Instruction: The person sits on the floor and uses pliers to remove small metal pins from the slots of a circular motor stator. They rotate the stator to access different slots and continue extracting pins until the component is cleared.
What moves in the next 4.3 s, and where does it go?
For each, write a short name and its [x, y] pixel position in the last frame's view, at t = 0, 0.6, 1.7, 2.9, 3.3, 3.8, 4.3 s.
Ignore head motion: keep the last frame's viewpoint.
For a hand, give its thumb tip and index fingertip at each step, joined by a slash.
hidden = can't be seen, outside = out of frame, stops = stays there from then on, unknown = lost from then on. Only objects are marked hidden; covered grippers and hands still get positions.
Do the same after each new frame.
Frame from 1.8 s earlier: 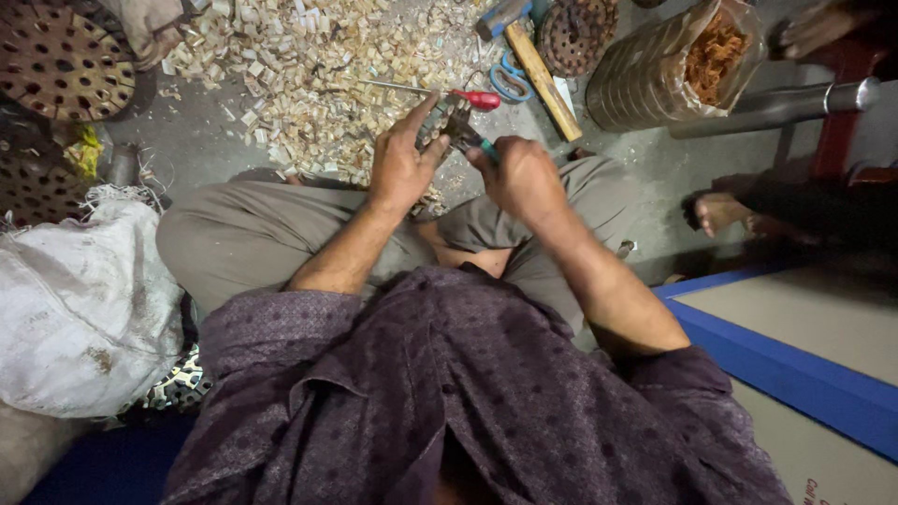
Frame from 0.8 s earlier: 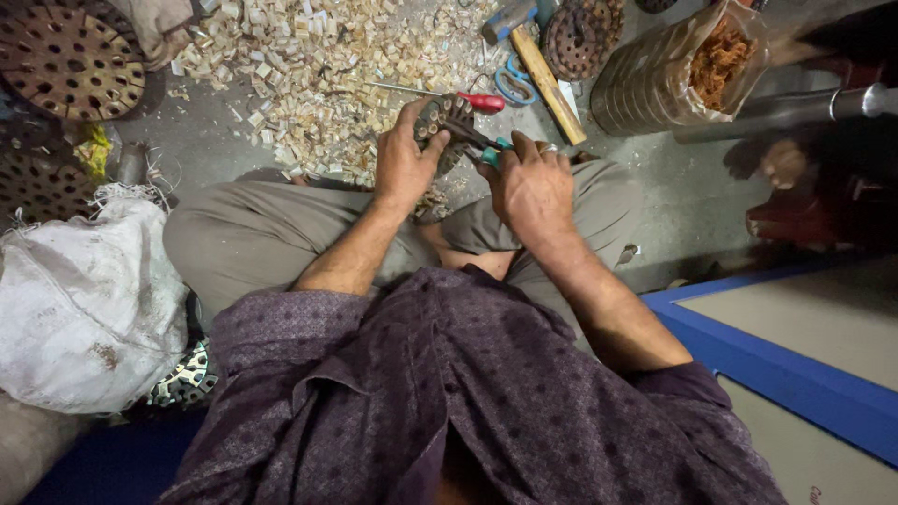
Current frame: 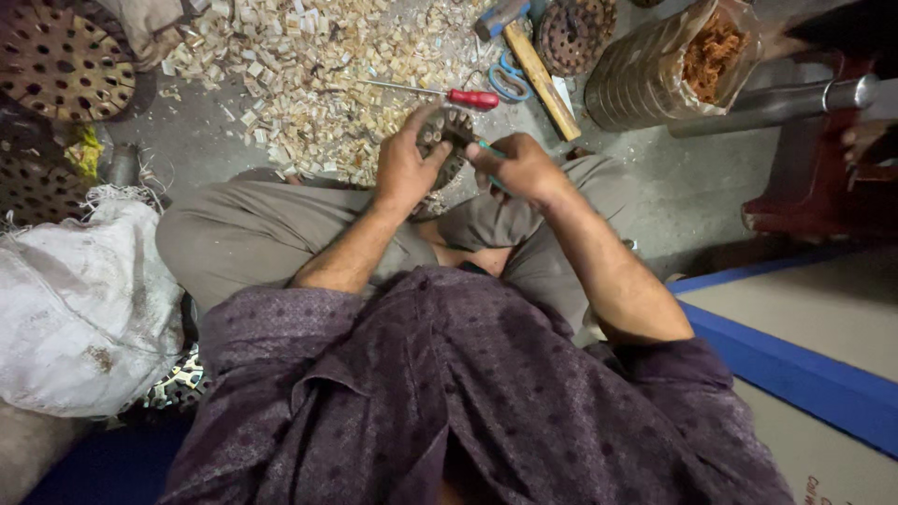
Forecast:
grey slotted motor stator: [443, 143] [434, 124] [439, 138] [435, 135] [434, 131] [437, 136] [442, 139]
left hand: [445, 152]/[433, 108] [440, 128]/[414, 111] [442, 149]/[420, 115] [440, 131]/[420, 117] [439, 135]/[419, 118] [447, 140]/[422, 127] [447, 146]/[425, 129]
right hand: [469, 151]/[485, 179] [481, 164]/[501, 158] [463, 163]/[479, 187] [472, 165]/[496, 161] [473, 171]/[495, 162] [477, 166]/[500, 162] [460, 162]/[492, 167]

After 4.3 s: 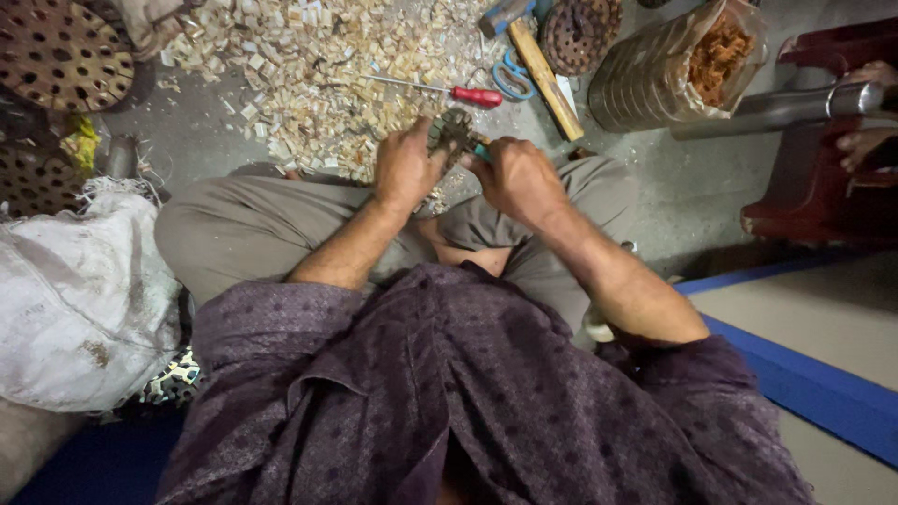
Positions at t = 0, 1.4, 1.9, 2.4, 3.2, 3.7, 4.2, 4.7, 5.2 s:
grey slotted motor stator: [446, 137] [438, 126] [438, 127] [448, 137] [435, 125] [431, 125] [431, 125] [433, 122] [434, 131]
teal-handled pliers: [474, 147] [476, 141] [477, 141] [481, 164] [484, 152] [479, 140] [479, 141] [471, 143] [471, 149]
left hand: [450, 144]/[429, 127] [445, 131]/[424, 104] [442, 137]/[427, 112] [445, 146]/[425, 113] [439, 132]/[415, 100] [440, 130]/[417, 106] [441, 128]/[419, 104] [442, 131]/[423, 102] [440, 137]/[426, 111]
right hand: [464, 161]/[496, 166] [473, 159]/[500, 157] [471, 160]/[501, 161] [464, 163]/[476, 187] [481, 167]/[498, 165] [477, 161]/[498, 151] [475, 165]/[495, 154] [466, 160]/[491, 158] [465, 164]/[478, 182]

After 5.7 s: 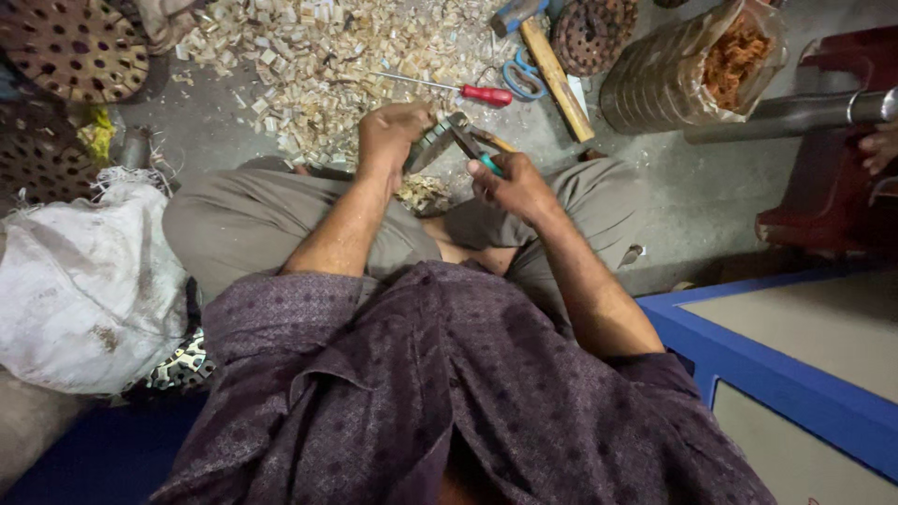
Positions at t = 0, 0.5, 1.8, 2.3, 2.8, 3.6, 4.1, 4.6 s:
grey slotted motor stator: [432, 140] [431, 121] [433, 123] [435, 123] [442, 126] [433, 120] stops
left hand: [425, 112]/[427, 103] [431, 138]/[418, 84] [437, 127]/[426, 102] [439, 127]/[425, 105] [442, 139]/[434, 120] [437, 129]/[435, 98] [437, 128]/[427, 105] [438, 130]/[425, 110]
right hand: [472, 166]/[485, 191] [474, 183]/[489, 186] [471, 163]/[488, 157] [469, 165]/[491, 161] [463, 158]/[479, 173] [474, 164]/[497, 162] [470, 161]/[494, 158] [467, 152]/[479, 166]

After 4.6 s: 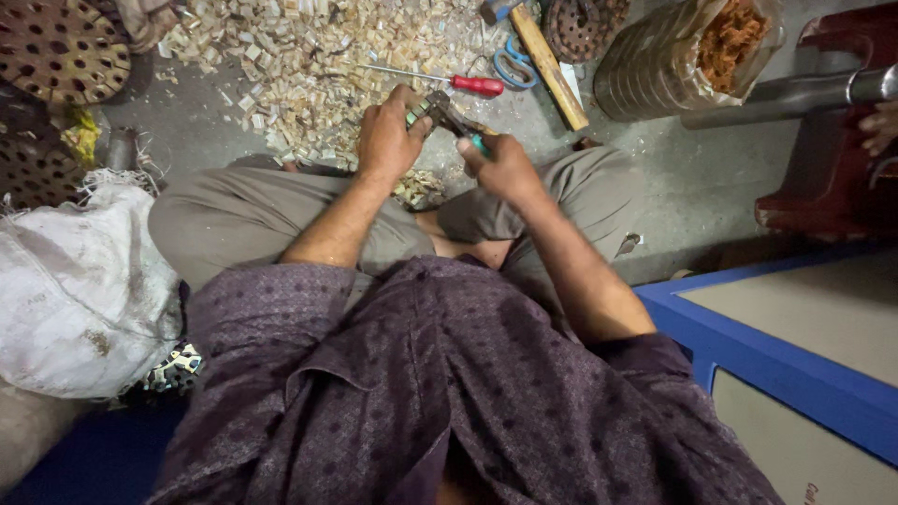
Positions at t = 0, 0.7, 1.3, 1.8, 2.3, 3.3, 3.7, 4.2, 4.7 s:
grey slotted motor stator: [424, 111] [416, 114] [427, 98] [421, 85] [427, 108] hidden hidden hidden hidden
teal-handled pliers: [469, 135] [475, 157] [453, 155] stops
rusty slotted motor stator: [578, 29] [578, 29] [578, 29] [578, 29] [578, 29] [578, 29] [578, 29] [556, 24] [420, 122]
left hand: [429, 122]/[415, 101] [416, 110]/[396, 66] [400, 76]/[392, 65] [358, 67]/[394, 64] [435, 114]/[428, 82] [413, 77]/[411, 62] [422, 63]/[420, 51] [411, 86]/[410, 72] [414, 129]/[406, 96]
right hand: [459, 144]/[472, 157] [469, 172]/[489, 178] [455, 120]/[461, 103] [431, 151]/[439, 103] [421, 170]/[446, 62] unknown

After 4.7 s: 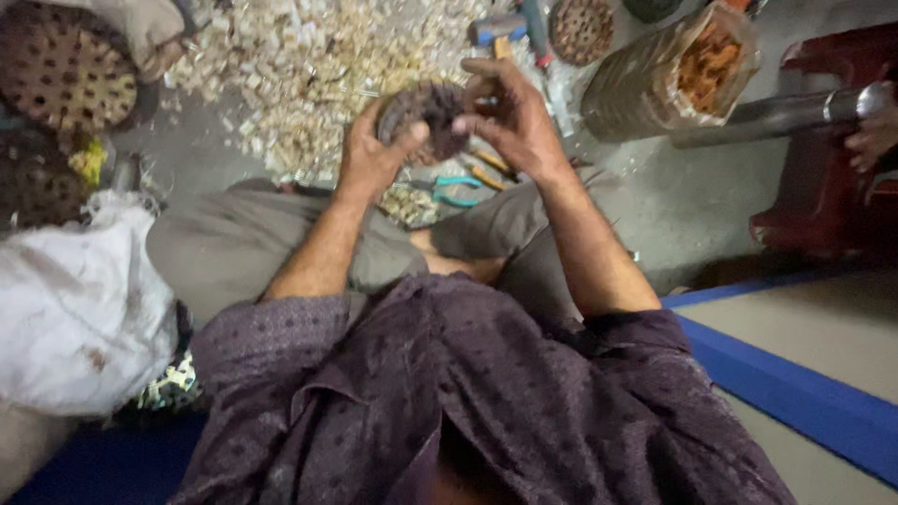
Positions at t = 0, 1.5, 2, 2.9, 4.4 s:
yellow-handled pliers: [484, 166] [520, 74] [487, 121] [459, 126] [445, 121]
rusty slotted motor stator: [425, 121] [398, 88] stops
left hand: [420, 128]/[411, 95] [409, 104]/[394, 69] [407, 100]/[394, 67] [398, 101]/[390, 70] [395, 102]/[397, 63]
right hand: [459, 126]/[474, 86] [526, 89]/[532, 84] [482, 111]/[484, 128] [456, 152]/[448, 131] [442, 135]/[450, 119]

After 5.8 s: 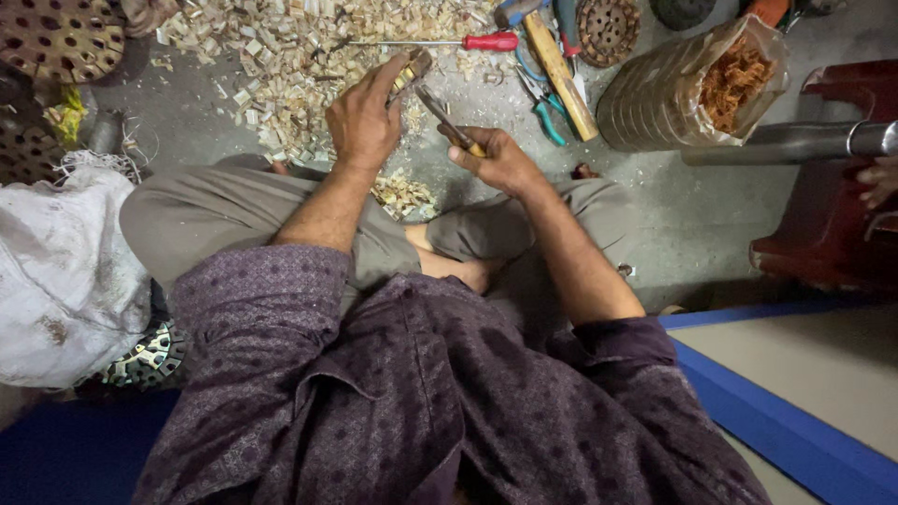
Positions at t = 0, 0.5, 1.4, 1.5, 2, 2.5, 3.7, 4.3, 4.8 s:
right hand: [449, 157]/[445, 139] [449, 150]/[448, 135] [430, 133]/[456, 135] [430, 132]/[456, 133] [445, 139]/[457, 146] [444, 156]/[442, 143] [438, 136]/[469, 136] [447, 155]/[441, 143] [443, 155]/[443, 141]

